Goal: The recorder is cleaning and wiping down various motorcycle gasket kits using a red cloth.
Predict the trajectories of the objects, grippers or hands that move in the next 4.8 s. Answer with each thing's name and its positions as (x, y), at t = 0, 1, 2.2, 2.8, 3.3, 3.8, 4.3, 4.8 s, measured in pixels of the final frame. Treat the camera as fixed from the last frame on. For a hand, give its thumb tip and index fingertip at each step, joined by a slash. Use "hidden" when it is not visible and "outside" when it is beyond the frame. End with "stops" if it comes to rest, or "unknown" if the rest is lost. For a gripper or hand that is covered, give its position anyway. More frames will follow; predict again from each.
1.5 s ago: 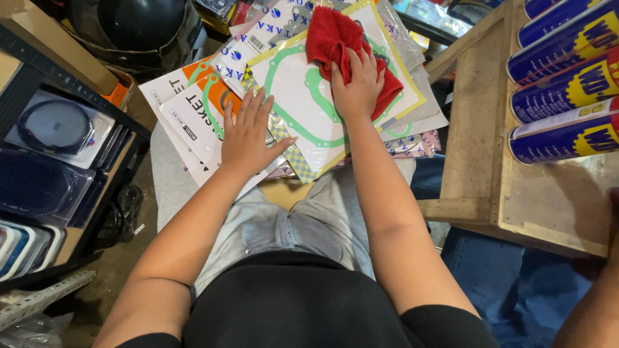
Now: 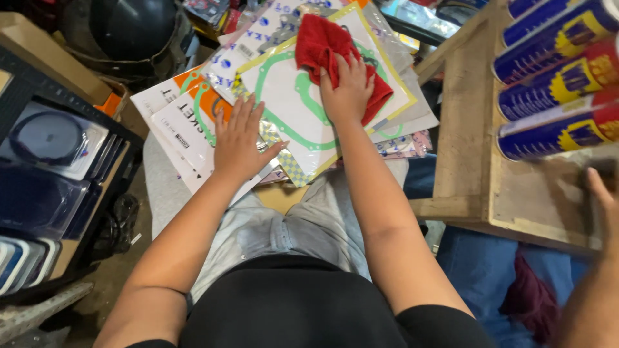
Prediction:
red cloth: (337, 60) (367, 66) (320, 108) (325, 121) (325, 121) (312, 126) (290, 108) (324, 96)
left hand: (286, 143)/(260, 104) (290, 142)/(263, 103) (287, 148)/(263, 112) (289, 157)/(267, 120) (288, 158)/(265, 119) (285, 163)/(257, 127) (287, 160)/(263, 120) (290, 159)/(265, 121)
right hand: (322, 71)/(336, 55) (351, 70)/(370, 58) (301, 122)/(318, 95) (586, 198)/(566, 183) (542, 206)/(544, 192) (540, 203)/(541, 192) (351, 124)/(348, 108) (344, 106)/(359, 91)

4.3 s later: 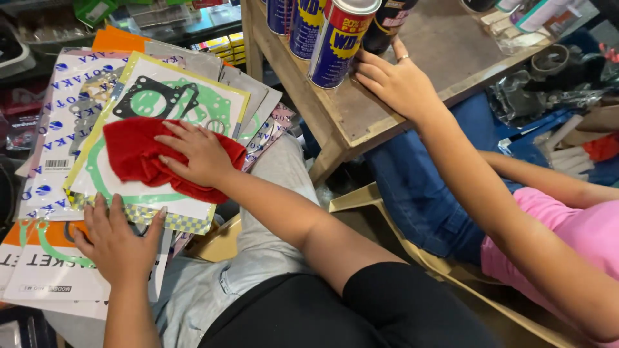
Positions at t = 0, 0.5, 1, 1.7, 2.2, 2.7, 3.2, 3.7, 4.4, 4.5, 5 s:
red cloth: (169, 157) (189, 124) (188, 124) (138, 169) (187, 119) (188, 119) (188, 118) (193, 112) (167, 177) (166, 150) (234, 94)
left hand: (163, 212)/(116, 198) (165, 209)/(119, 197) (165, 209)/(118, 197) (157, 208)/(113, 203) (161, 207)/(113, 194) (160, 209)/(112, 195) (157, 207)/(111, 195) (166, 207)/(118, 190) (172, 211)/(131, 198) (176, 210)/(132, 193) (174, 203)/(131, 187)
right hand: (205, 135)/(194, 125) (185, 127)/(187, 105) (185, 127)/(187, 105) (133, 181)/(126, 151) (178, 128)/(182, 104) (179, 127)/(181, 104) (177, 127)/(180, 105) (182, 122)/(183, 101) (142, 195)/(127, 173) (144, 165)/(134, 142) (215, 104)/(222, 85)

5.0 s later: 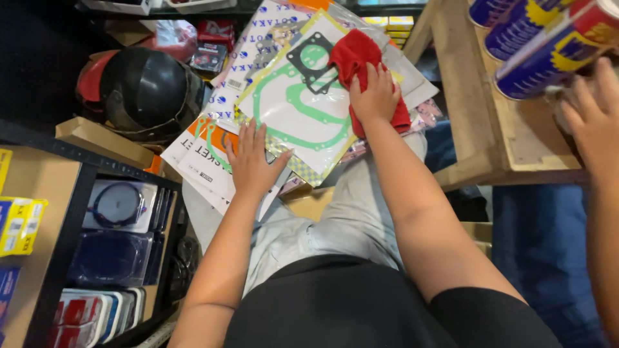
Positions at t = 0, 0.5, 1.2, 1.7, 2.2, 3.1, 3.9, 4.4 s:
red cloth: (368, 77) (297, 150) (321, 67) (282, 99) (339, 54) (377, 110) (374, 102) (372, 104)
white and blue Kotaka gasket packet: (261, 50) (261, 50) (261, 50) (261, 50) (261, 50) (261, 50) (272, 40) (284, 40)
left hand: (291, 154)/(264, 127) (278, 159)/(256, 133) (288, 161)/(258, 133) (287, 155)/(256, 129) (288, 153)/(257, 125) (298, 178)/(307, 161) (250, 55)/(237, 39) (263, 63)/(250, 61)
right hand: (354, 80)/(368, 64) (289, 159)/(285, 137) (303, 61)/(314, 46) (262, 98)/(270, 84) (328, 51)/(345, 31) (367, 102)/(379, 94) stops

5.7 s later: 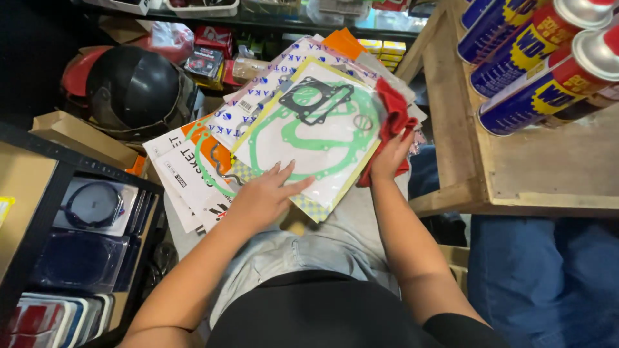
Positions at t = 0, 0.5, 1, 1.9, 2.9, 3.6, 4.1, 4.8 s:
red cloth: (393, 124) (412, 110) (420, 104) (295, 110) (278, 171) (293, 164) (326, 117) (293, 101)
yellow KRX gasket kit packet: (311, 135) (290, 144) stops
left hand: (289, 193)/(312, 180) (212, 137)/(202, 127) (270, 169)/(258, 148) (269, 174)/(250, 148) (265, 185)/(241, 149) (274, 175)/(258, 156) (276, 178)/(257, 148) (274, 174)/(252, 148)
right hand: (399, 133)/(403, 122) (410, 138)/(411, 123) (426, 110)/(426, 103) (275, 109)/(285, 89) (251, 183)/(250, 154) (274, 179)/(272, 151) (304, 126)/(316, 107) (264, 107)/(276, 87)

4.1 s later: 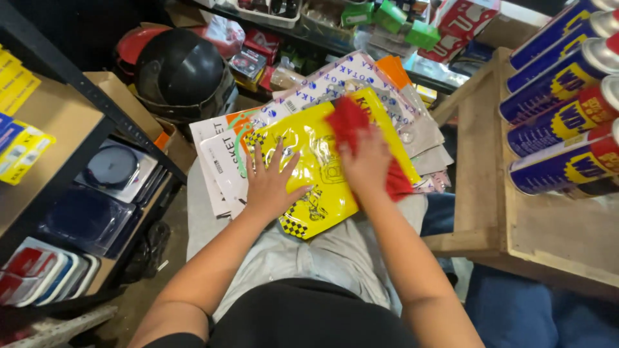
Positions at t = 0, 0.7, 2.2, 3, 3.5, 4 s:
red cloth: (366, 143) (338, 121) hidden (348, 144) (336, 138) (338, 134)
yellow KRX gasket kit packet: (329, 162) (329, 162) (372, 129) (335, 133) stops
left hand: (308, 188)/(297, 155) (308, 184)/(292, 154) (264, 135)/(274, 130) (315, 175)/(327, 124) unknown
right hand: (342, 146)/(359, 132) (311, 119)/(325, 105) (456, 130)/(458, 120) (331, 148)/(340, 126) (328, 140)/(334, 122) (326, 137)/(333, 118)

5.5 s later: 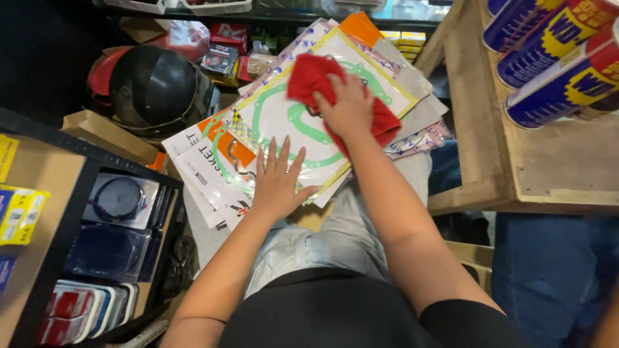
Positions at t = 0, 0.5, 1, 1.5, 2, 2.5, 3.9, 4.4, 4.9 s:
red cloth: (337, 99) (339, 126) (290, 112) (347, 82) (361, 119) (326, 156) (396, 107) (402, 89) (422, 98)
yellow KRX gasket kit packet: (319, 111) (319, 111) (319, 111) (319, 111) (319, 111) (319, 111) (305, 139) (288, 123) (316, 130)
left hand: (319, 189)/(302, 150) (316, 192)/(302, 154) (315, 189)/(303, 158) (313, 188)/(305, 153) (314, 190)/(304, 156) (310, 192)/(294, 147) (300, 207)/(305, 196) (211, 140)/(171, 123) (295, 180)/(289, 151)
right hand: (316, 96)/(330, 75) (324, 134)/(324, 115) (259, 116)/(260, 95) (325, 69)/(338, 53) (345, 114)/(355, 95) (296, 165)/(296, 136) (402, 103)/(405, 96) (411, 98)/(412, 91) (437, 101)/(427, 87)

